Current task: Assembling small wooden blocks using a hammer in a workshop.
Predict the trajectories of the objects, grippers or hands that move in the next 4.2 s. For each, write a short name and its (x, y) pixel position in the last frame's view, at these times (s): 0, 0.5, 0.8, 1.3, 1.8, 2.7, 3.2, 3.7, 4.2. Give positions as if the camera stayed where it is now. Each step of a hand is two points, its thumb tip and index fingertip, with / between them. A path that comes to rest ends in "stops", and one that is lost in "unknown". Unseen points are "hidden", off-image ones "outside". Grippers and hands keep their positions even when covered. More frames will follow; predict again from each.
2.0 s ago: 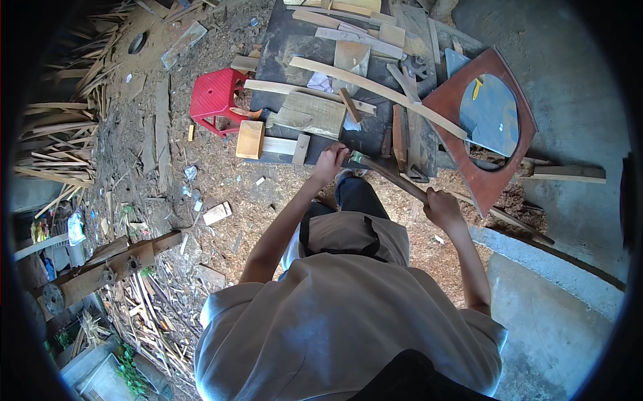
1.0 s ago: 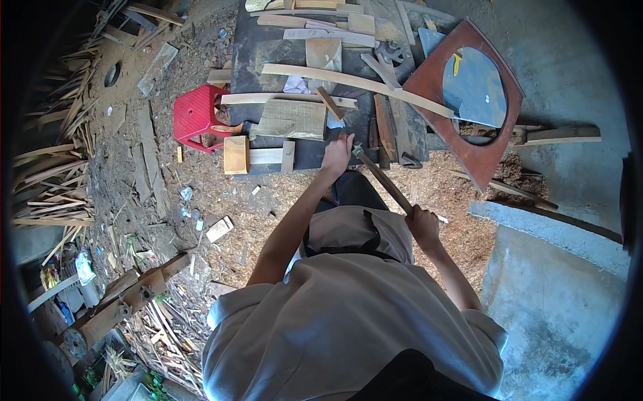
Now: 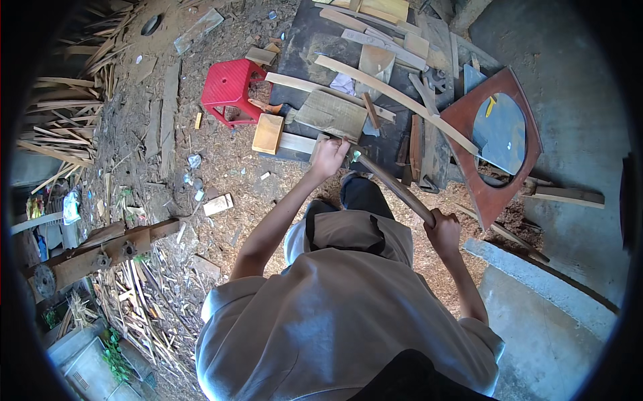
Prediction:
claw hammer with wooden handle: (390, 181) (389, 183) (387, 182) (382, 189) (379, 188) (382, 181) (392, 200) (402, 167) (402, 157)
left hand: (347, 140)/(341, 153) (337, 143)/(334, 160) (336, 141)/(337, 155) (339, 141)/(334, 152) (343, 132)/(337, 143) (347, 125)/(343, 136) (349, 137)/(345, 150) (370, 153)/(349, 152) (372, 168)/(351, 152)
right hand: (428, 221)/(432, 219) (424, 220)/(428, 221) (420, 224)/(425, 221) (415, 230)/(420, 226) (409, 234)/(414, 227) (408, 225)/(413, 223) (422, 231)/(427, 228) (426, 212)/(431, 201) (413, 196)/(421, 186)

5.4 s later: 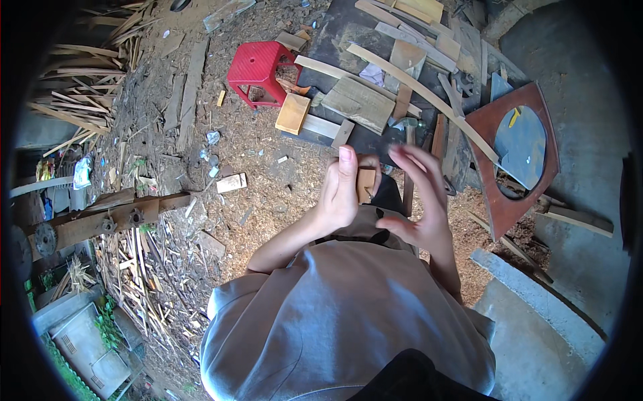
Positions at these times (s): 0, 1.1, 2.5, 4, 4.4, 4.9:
small wooden block with nail: (367, 182) (371, 183) (382, 181) (377, 172) (379, 171) (366, 155)
left hand: (338, 150)/(367, 189) (356, 144)/(365, 193) (378, 178)/(380, 167) (373, 178)/(376, 172) (374, 181)/(381, 171) (374, 158)/(375, 148)
right hand: (372, 219)/(396, 150) (372, 206)/(379, 176) (376, 195)/(395, 153) (384, 176)/(381, 166) (384, 177)/(380, 164) (404, 179)/(417, 172)

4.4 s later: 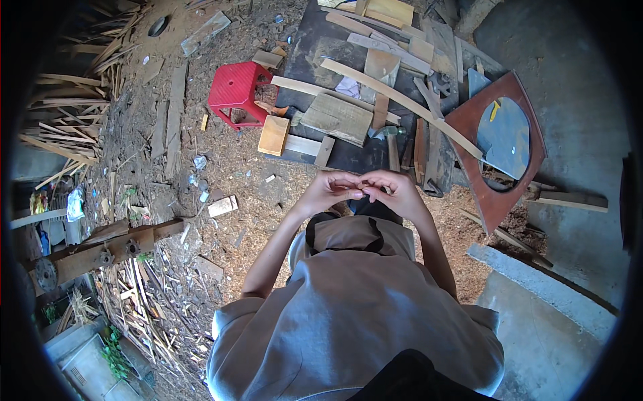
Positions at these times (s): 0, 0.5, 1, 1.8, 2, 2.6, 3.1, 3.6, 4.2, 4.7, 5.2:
claw hammer with wooden handle: (393, 152) (391, 156) (396, 168) (385, 189) stops
small wooden block with nail: (361, 185) (348, 168) stops
left hand: (357, 195)/(363, 184) (357, 170)/(357, 160) (354, 172)/(351, 163) (353, 172)/(348, 165) (355, 172)/(351, 165) (353, 173)/(352, 163) (355, 175)/(354, 165) (355, 170)/(353, 163) stops
right hand: (366, 190)/(361, 178) (389, 186)/(401, 177) (400, 198)/(407, 188) (388, 212)/(391, 213) (384, 208)/(387, 211) (385, 214)/(389, 215) (385, 212)/(389, 213) stops

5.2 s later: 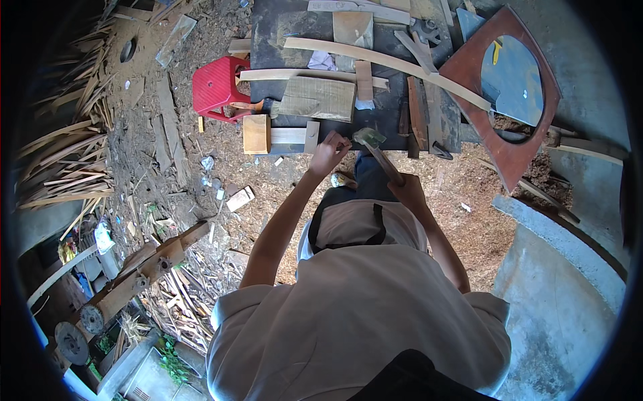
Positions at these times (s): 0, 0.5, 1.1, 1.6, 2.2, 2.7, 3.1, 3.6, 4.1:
claw hammer with wooden handle: (383, 160) (389, 152) (393, 140) (390, 137) (396, 140) (389, 144) stops
left hand: (349, 146)/(344, 142) (348, 147)/(343, 137) (350, 141)/(347, 132) (348, 140)/(350, 126) (352, 136)/(348, 126) (353, 139)/(348, 135) stops
right hand: (390, 182)/(395, 184) (396, 177)/(402, 175) (403, 160)/(412, 158) (405, 159)/(411, 156) (408, 165)/(414, 158) (401, 167)/(409, 162) (401, 165)/(405, 156) (402, 163)/(409, 160) (400, 162)/(405, 156)

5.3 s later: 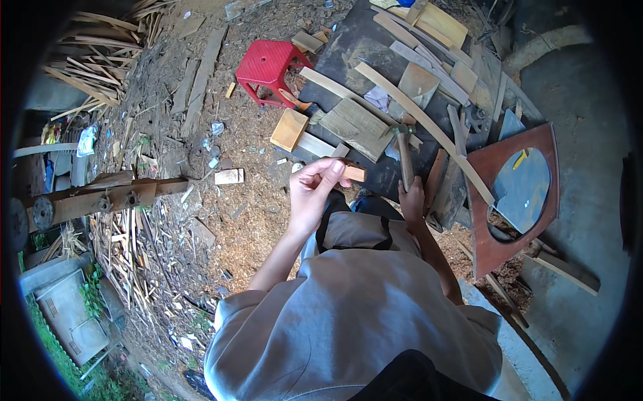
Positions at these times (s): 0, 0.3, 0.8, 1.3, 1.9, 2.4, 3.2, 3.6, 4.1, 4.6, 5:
claw hammer with wooden handle: (406, 158) (405, 156) (413, 153) (413, 153) (413, 153) (413, 153) (413, 153) (407, 153) (407, 156) (390, 187) (393, 184)
small wooden block with nail: (353, 173) (367, 171) (376, 183) (380, 185) (381, 195) (392, 185) (372, 189) (355, 183) stops
left hand: (337, 166)/(345, 164) (359, 188)/(356, 163) (364, 197)/(366, 169) (376, 205)/(370, 167) (368, 210)/(375, 180) (384, 206)/(377, 189) (377, 193)/(363, 154) (364, 185)/(362, 174) (360, 180)/(357, 176) stops
right hand: (400, 181)/(411, 182) (405, 174)/(413, 165) (380, 191)/(379, 170) (389, 195)/(386, 173) (387, 205)/(387, 187) (395, 197)/(401, 178) (389, 187)/(372, 185) (398, 180)/(409, 160) (400, 160)/(409, 163) (384, 196)/(392, 198) (384, 193)/(390, 190)

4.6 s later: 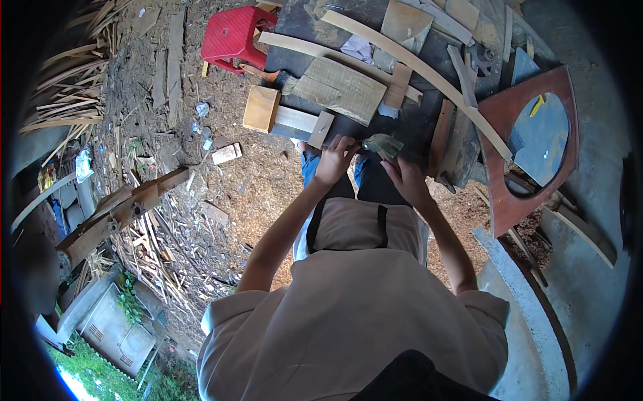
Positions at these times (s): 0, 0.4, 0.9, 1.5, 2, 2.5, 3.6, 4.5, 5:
claw hammer with wooden handle: (389, 154) (392, 151) (383, 154) (387, 158) (387, 153) (402, 135) (413, 144) stops
small wooden block with nail: (353, 147) (351, 147) (348, 147) (346, 148) (346, 146) (340, 141) (360, 250) (366, 152) (354, 138)
left hand: (356, 148)/(351, 142) (354, 149)/(351, 142) (353, 149)/(350, 141) (349, 151)/(349, 143) (349, 150)/(348, 144) (349, 142)/(347, 127) (353, 255)/(364, 222) (373, 169)/(367, 138) (359, 149)/(357, 129)
right hand: (383, 164)/(393, 164) (382, 160)/(390, 154) (377, 164)/(386, 158) (380, 168)/(388, 161) (379, 161)/(388, 160) (397, 141)/(406, 144) (372, 274)/(379, 263) (373, 152)/(378, 149) (375, 138)/(376, 137)

